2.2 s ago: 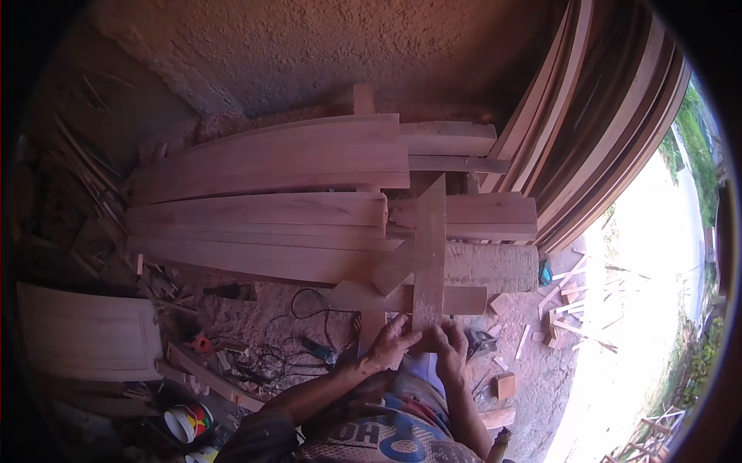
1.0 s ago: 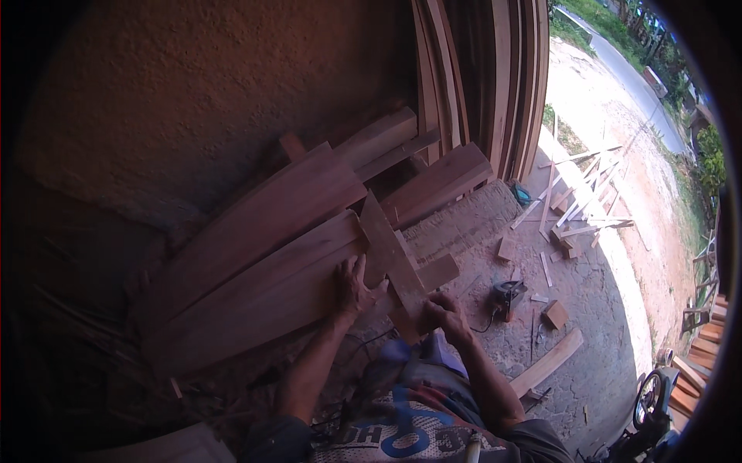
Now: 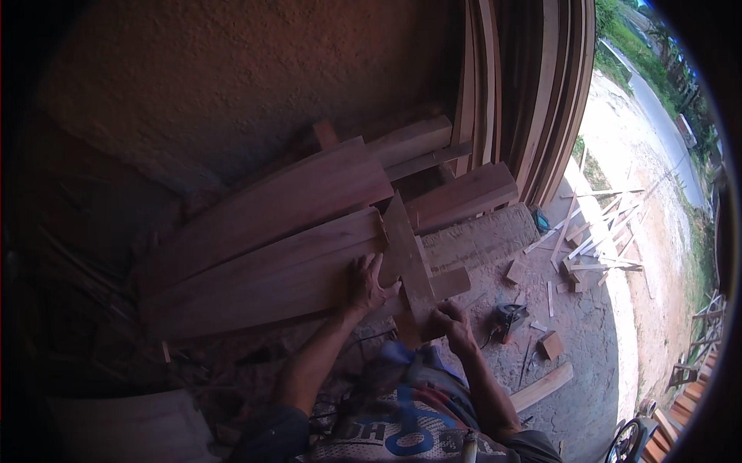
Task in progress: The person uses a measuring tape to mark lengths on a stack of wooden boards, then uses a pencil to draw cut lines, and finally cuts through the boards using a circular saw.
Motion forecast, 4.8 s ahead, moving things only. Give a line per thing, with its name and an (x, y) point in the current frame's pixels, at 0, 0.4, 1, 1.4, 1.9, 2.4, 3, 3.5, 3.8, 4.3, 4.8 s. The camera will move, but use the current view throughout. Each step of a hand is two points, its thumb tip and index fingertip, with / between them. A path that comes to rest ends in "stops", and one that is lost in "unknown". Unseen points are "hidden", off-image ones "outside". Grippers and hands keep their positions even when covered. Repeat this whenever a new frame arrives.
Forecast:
green pencil: hidden hidden hidden (482, 293) (428, 246) (423, 242) (431, 247) (427, 252) (434, 271) (435, 277) (421, 239)
right hand: (437, 312)/(433, 312) (437, 312)/(435, 312) (437, 311)/(435, 312) (472, 303)/(475, 296) (434, 258)/(434, 257) (429, 255)/(430, 255) (440, 252)/(440, 254) (435, 259)/(437, 261) (445, 275)/(444, 278) (445, 278)/(445, 281) (425, 229)/(418, 246)

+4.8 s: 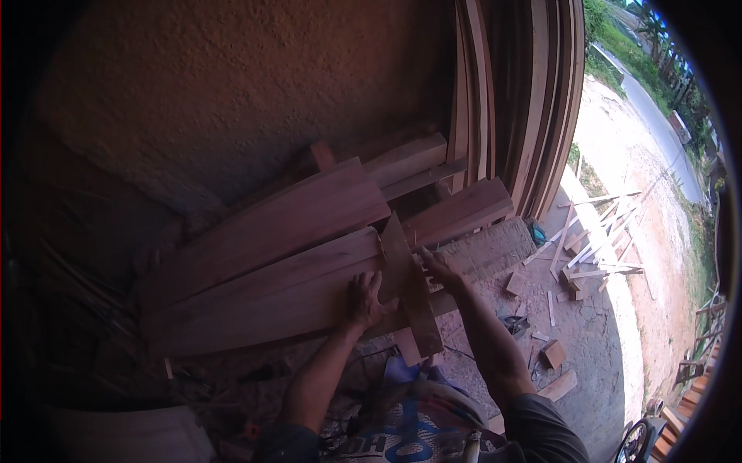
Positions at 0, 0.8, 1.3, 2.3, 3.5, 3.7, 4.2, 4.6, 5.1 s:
wooden try square template: (408, 281) (429, 273) (418, 277) (393, 285) (409, 296) (404, 292) (404, 304) (402, 283) (396, 288)
green pencil: (420, 256) (439, 242) (512, 246) (454, 277) (342, 225) (326, 202) (314, 203) stops
long wooden board: (264, 313) (264, 313) (264, 313) (283, 315) (272, 322) stops
left hand: (397, 299)/(379, 272) (418, 292)/(399, 264) (405, 294)/(387, 266) (381, 301)/(364, 270) (393, 301)/(376, 272) (394, 300)/(374, 271) (394, 302)/(373, 274) (392, 301)/(375, 272) (385, 302)/(366, 271)
right hand: (424, 246)/(418, 262) (433, 246)/(432, 254) (496, 260)/(501, 252) (444, 294)/(443, 284) (366, 233)/(363, 230) (338, 210)/(338, 209) (312, 225)/(313, 199) (340, 396)/(296, 342) (486, 242)/(481, 230)

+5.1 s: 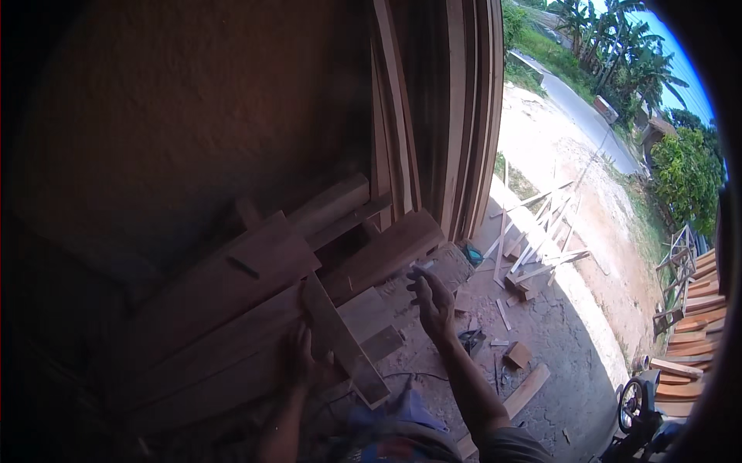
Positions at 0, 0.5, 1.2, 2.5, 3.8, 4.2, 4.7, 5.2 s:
wooden try square template: (340, 339) (335, 337) (335, 339) (337, 337) hidden (289, 352) (333, 340) (342, 336)
circular saw: (471, 343) (471, 343) (471, 343) (471, 343) (474, 343) (485, 347) (468, 368) (427, 380)
white cigarette: (422, 266) (455, 253) stops
left hand: (332, 355)/(307, 327) (326, 358)/(301, 330) (328, 355)/(304, 327) (326, 349)/(301, 328) (296, 344)/(259, 324) (299, 368)/(266, 339) (324, 359)/(299, 330) (332, 353)/(309, 323)
right hand: (419, 283)/(412, 271) (454, 262)/(460, 259) (453, 268)/(463, 254) (392, 338)/(387, 332) (447, 365)/(448, 361) (466, 369)/(466, 355) (473, 388)/(474, 377) (436, 412)/(444, 396)

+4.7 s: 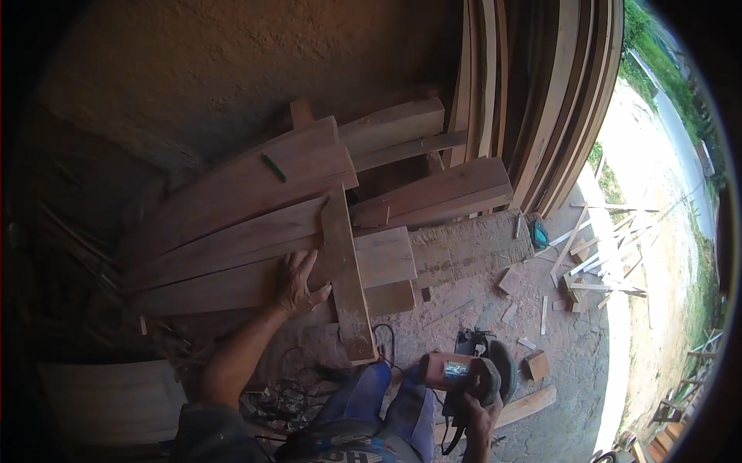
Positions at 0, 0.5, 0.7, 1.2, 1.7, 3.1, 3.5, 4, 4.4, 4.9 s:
wooden try square template: (344, 273) (354, 272) (353, 270) (352, 267) (353, 266) (356, 260) (357, 258) (353, 261) (353, 254) (353, 251)
circular saw: (473, 370) (432, 362) (420, 354) (405, 348) (406, 344) (430, 322) (430, 319) (421, 315) (410, 308) (403, 302)
left hand: (326, 291)/(311, 250) (337, 287)/(324, 246) (337, 286)/(323, 245) (338, 287)/(325, 247) (339, 287)/(326, 246) (350, 284)/(335, 243) (351, 283)/(334, 244) (338, 274)/(332, 247) stops
right hand: (469, 393)/(477, 380) (411, 405)/(430, 391) (397, 398)/(416, 380) (381, 395)/(400, 378) (380, 395)/(397, 378) (384, 370)/(391, 364) (386, 364)/(394, 355) (390, 363)/(399, 358) (386, 353)/(392, 347) (380, 343)/(387, 335)

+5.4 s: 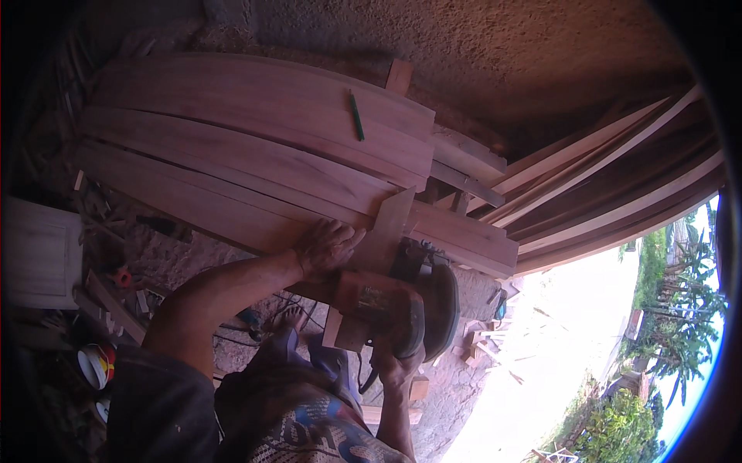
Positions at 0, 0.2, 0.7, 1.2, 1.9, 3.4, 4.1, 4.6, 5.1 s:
wooden try square template: (381, 245) (381, 245) (383, 243) (383, 242) (383, 238) (371, 274) (361, 259) (302, 219) (312, 174)
circular saw: (402, 304) (402, 303) (404, 298) (405, 292) (409, 281) (417, 261) (439, 378) (413, 373) (409, 350)
left hand: (349, 252)/(362, 232) (349, 251)/(361, 232) (344, 254)/(361, 231) (338, 260)/(360, 233) (341, 264)/(359, 235) (344, 248)/(352, 233) (336, 234)/(347, 221) (292, 209)/(294, 191) (296, 210)/(292, 188)
right hand: (383, 336)/(389, 333) (383, 334)/(389, 332) (384, 330)/(390, 330) (387, 325)/(392, 323) (391, 311)/(397, 307) (396, 290)/(410, 282) (423, 396)/(437, 392) (398, 363)/(415, 356) (389, 348)/(396, 340)

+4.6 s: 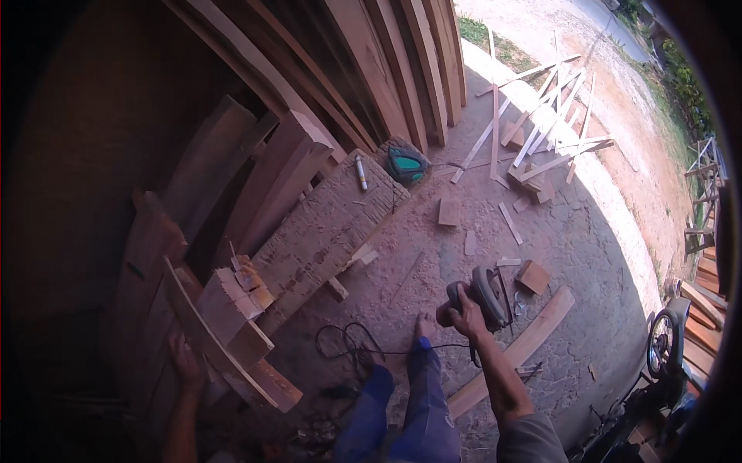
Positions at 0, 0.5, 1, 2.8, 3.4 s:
wooden try square template: (206, 338) (156, 328) (193, 353) (185, 305) (140, 328)
circular saw: (478, 301) (478, 265) (471, 269) hidden (324, 375)
left hand: (186, 347)/(182, 333) (168, 355)/(165, 342) (179, 353)/(174, 338) (170, 371)/(161, 364) (189, 413)/(201, 407)
right hand: (452, 311)/(460, 284) (457, 287)/(456, 273) (447, 287)/(447, 280) (251, 388)/(255, 372) (159, 338)/(168, 333)

